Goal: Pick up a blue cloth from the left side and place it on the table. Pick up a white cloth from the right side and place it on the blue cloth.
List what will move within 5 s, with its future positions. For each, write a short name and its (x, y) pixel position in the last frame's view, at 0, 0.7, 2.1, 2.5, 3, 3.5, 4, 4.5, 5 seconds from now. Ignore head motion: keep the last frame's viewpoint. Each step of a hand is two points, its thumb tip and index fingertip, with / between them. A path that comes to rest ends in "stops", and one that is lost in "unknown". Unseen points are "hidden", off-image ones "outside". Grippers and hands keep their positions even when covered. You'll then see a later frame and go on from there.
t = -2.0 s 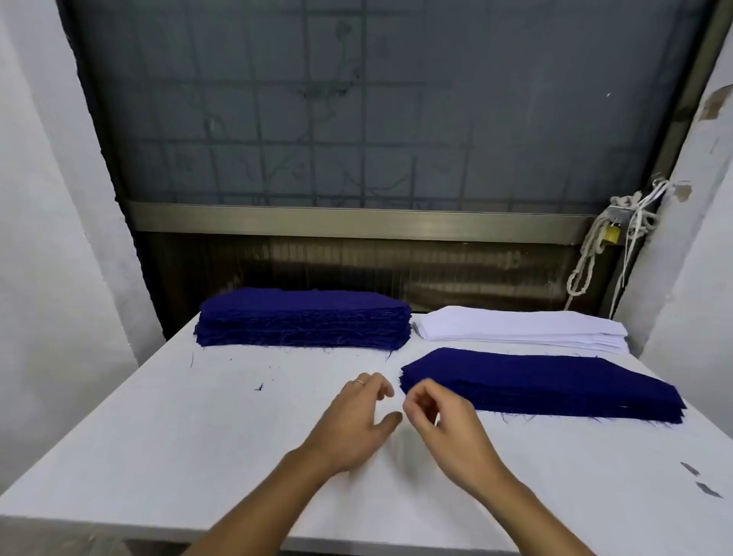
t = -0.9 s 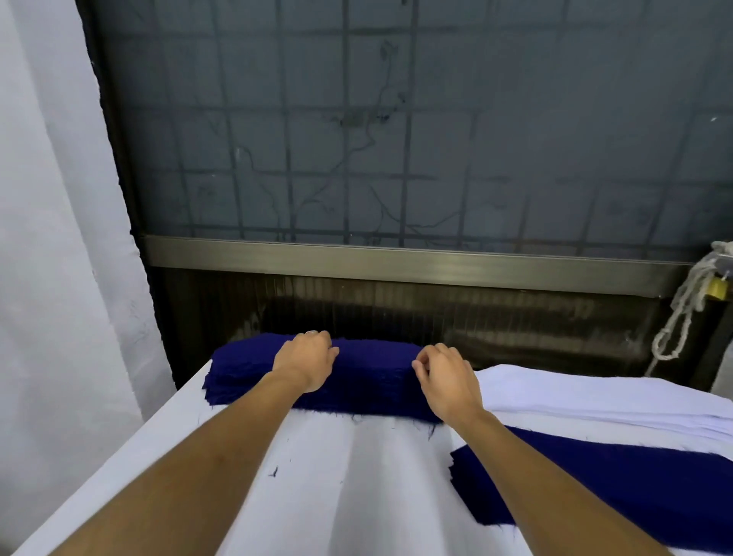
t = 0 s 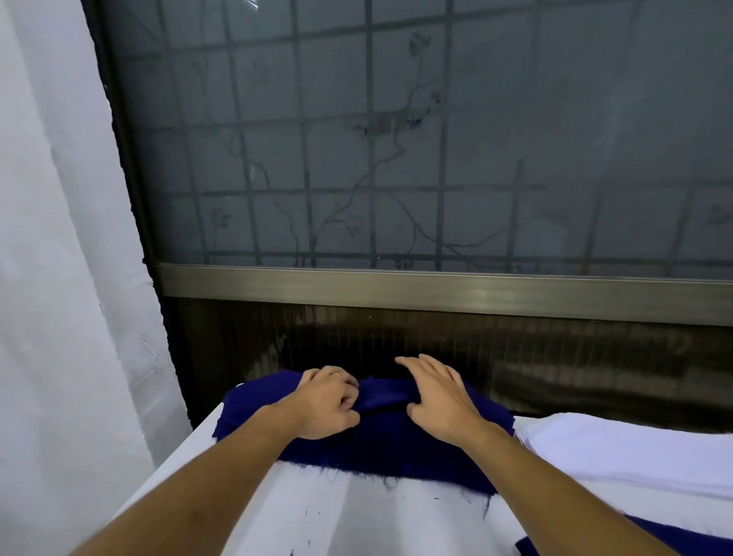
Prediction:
blue cloth strip: (381, 395) (386, 388) outside outside outside outside stops
white cloth strip: (641, 449) (641, 449) (641, 449) (641, 449) (641, 449) (641, 449) (641, 449) (641, 449) (616, 415)
left hand: (353, 417)/(338, 422) (334, 367)/(324, 354) outside outside outside (521, 454)/(505, 462) (581, 429)/(558, 420) (565, 410)/(557, 411) (580, 376)/(576, 388)
right hand: (408, 402)/(395, 358) (455, 380)/(451, 372) outside outside outside (690, 485)/(684, 483) (607, 434)/(620, 437) (606, 435)/(619, 426) (643, 406)/(641, 402)

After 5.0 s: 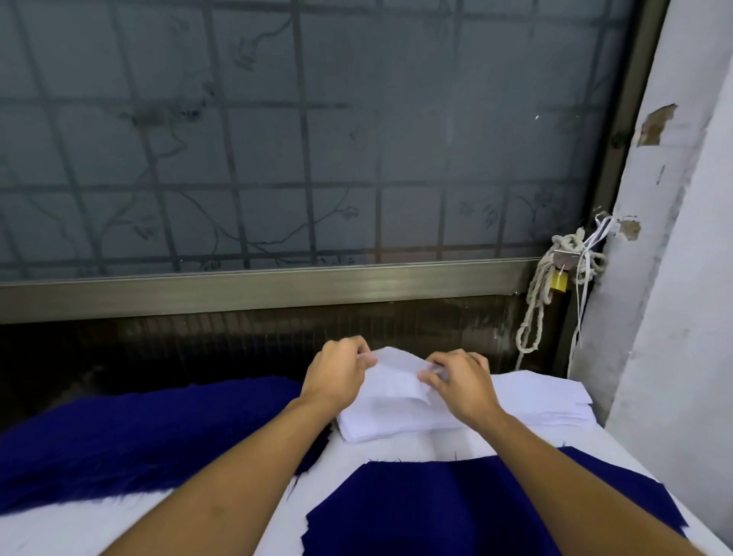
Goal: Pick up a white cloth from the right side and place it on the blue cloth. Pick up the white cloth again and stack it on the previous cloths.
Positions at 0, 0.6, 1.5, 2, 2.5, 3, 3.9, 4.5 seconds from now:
white cloth strip: (412, 378) (345, 411) outside outside outside outside outside outside
left hand: (371, 353)/(367, 364) (204, 364)/(202, 386) outside outside outside outside outside (368, 394)/(357, 398)
right hand: (422, 368)/(424, 365) (437, 419)/(446, 427) outside outside outside outside outside (432, 406)/(429, 408)

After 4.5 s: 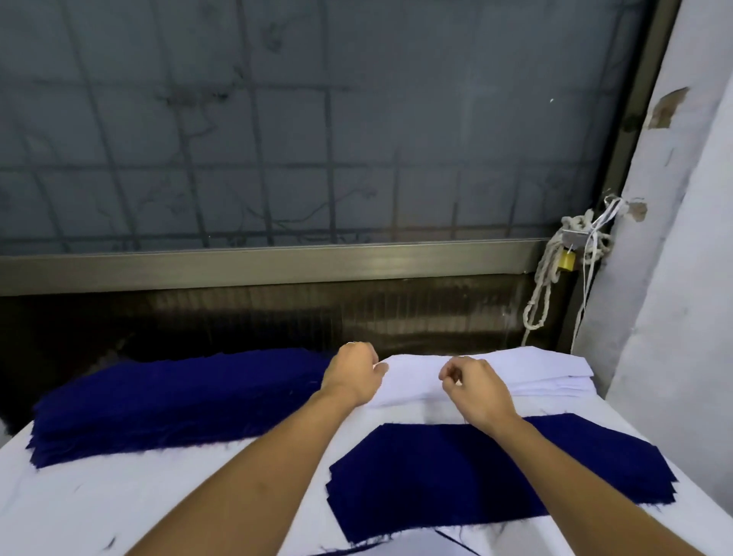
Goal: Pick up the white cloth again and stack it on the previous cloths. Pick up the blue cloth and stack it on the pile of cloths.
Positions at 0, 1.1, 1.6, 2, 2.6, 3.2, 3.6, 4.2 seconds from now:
white cloth strip: (493, 366) (489, 367) (441, 366) (409, 352) (310, 432) outside outside outside
left hand: (384, 362)/(373, 366) (420, 355)/(418, 360) (426, 356)/(421, 330) (368, 325)/(363, 330) (185, 391)/(178, 412) (124, 554)/outside outside outside
right hand: (444, 374)/(440, 376) (426, 370)/(434, 339) (427, 363)/(436, 354) (440, 353)/(447, 355) (430, 407)/(450, 436) (448, 535)/(445, 522) (459, 550)/(459, 536) outside/(461, 549)

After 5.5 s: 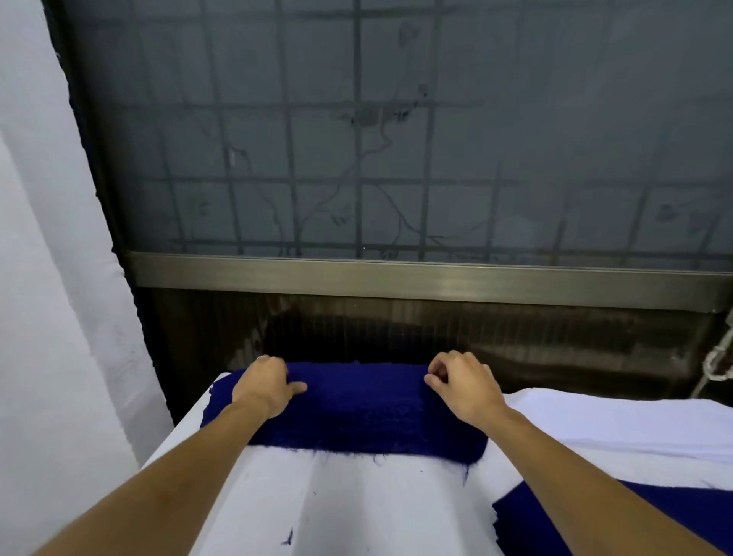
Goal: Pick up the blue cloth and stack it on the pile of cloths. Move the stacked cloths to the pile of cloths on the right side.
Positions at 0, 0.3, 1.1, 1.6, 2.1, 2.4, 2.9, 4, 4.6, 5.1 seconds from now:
blue cloth strip: (361, 386) (356, 383) (343, 380) (360, 375) (419, 405) (477, 493) outside outside outside outside
left hand: (301, 381)/(288, 381) (302, 380)/(295, 386) (337, 367)/(334, 366) (314, 352)/(307, 341) (290, 357)/(291, 359) (302, 394)/(302, 415) (322, 547)/outside outside outside (469, 445)/(466, 461)
right hand: (426, 372)/(428, 369) (412, 382)/(415, 370) (368, 371)/(359, 339) (421, 346)/(420, 341) (541, 374)/(536, 373) (604, 432)/(594, 442) outside outside outside outside

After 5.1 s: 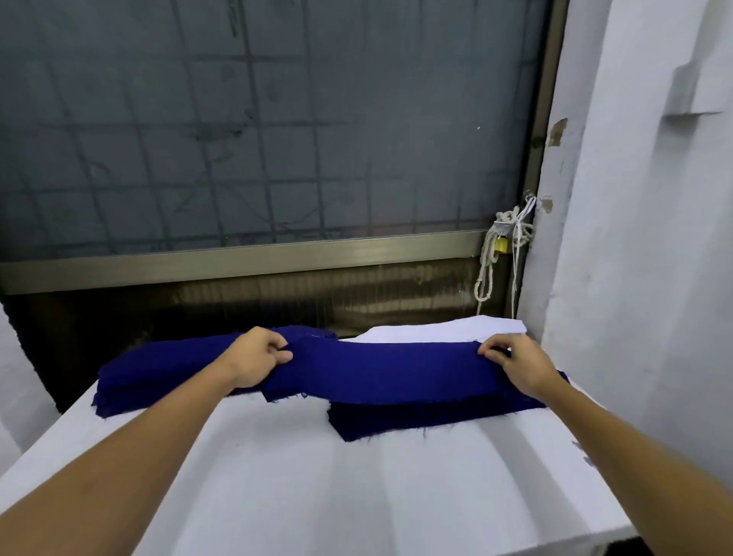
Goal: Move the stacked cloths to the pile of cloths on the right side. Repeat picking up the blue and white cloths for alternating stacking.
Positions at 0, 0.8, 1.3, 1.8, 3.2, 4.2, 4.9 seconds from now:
blue cloth strip: (395, 371) (444, 383) stops
blue cloth strip: (189, 359) (189, 359) (189, 359) (189, 359) (234, 330) (311, 435) (329, 489)
left hand: (293, 352)/(292, 363) (348, 381)/(352, 383) (318, 332)/(317, 336) (230, 345)/(218, 348) (181, 333)/(182, 330) (200, 417)/(198, 434) (216, 473)/(199, 492)
right hand: (491, 351)/(481, 357) (549, 367)/(528, 365) (466, 337)/(455, 335) (341, 331)/(333, 333) (292, 316)/(295, 312) (406, 392)/(399, 398) (449, 449)/(435, 442)

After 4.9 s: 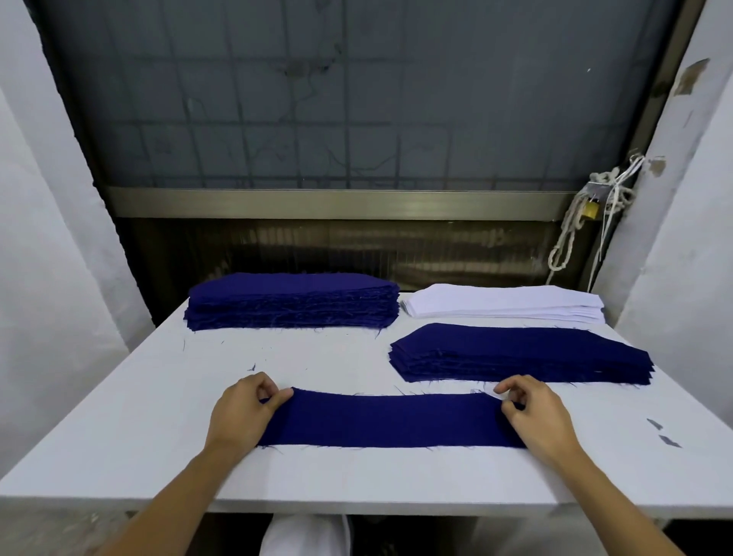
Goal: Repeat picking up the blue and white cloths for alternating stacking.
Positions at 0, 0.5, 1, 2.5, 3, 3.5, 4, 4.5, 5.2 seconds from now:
white cloth strip: (504, 298) (504, 298) (504, 298) (504, 298) (471, 292) (463, 268) (426, 296) (400, 337) (389, 416)
left hand: (289, 389)/(275, 401) (286, 390)/(273, 391) (381, 288)/(372, 293) (454, 283)/(454, 275) (451, 277)/(441, 281) (427, 240)/(422, 253) (347, 268)/(351, 278) (297, 312)/(297, 319) (283, 393)/(274, 406)
right hand: (508, 405)/(496, 396) (511, 402)/(501, 403) (497, 318)/(490, 319) (468, 284)/(474, 271) (468, 281)/(467, 272) (494, 271)/(493, 272) (497, 292)/(483, 294) (487, 325)/(477, 337) (489, 396)/(489, 388)

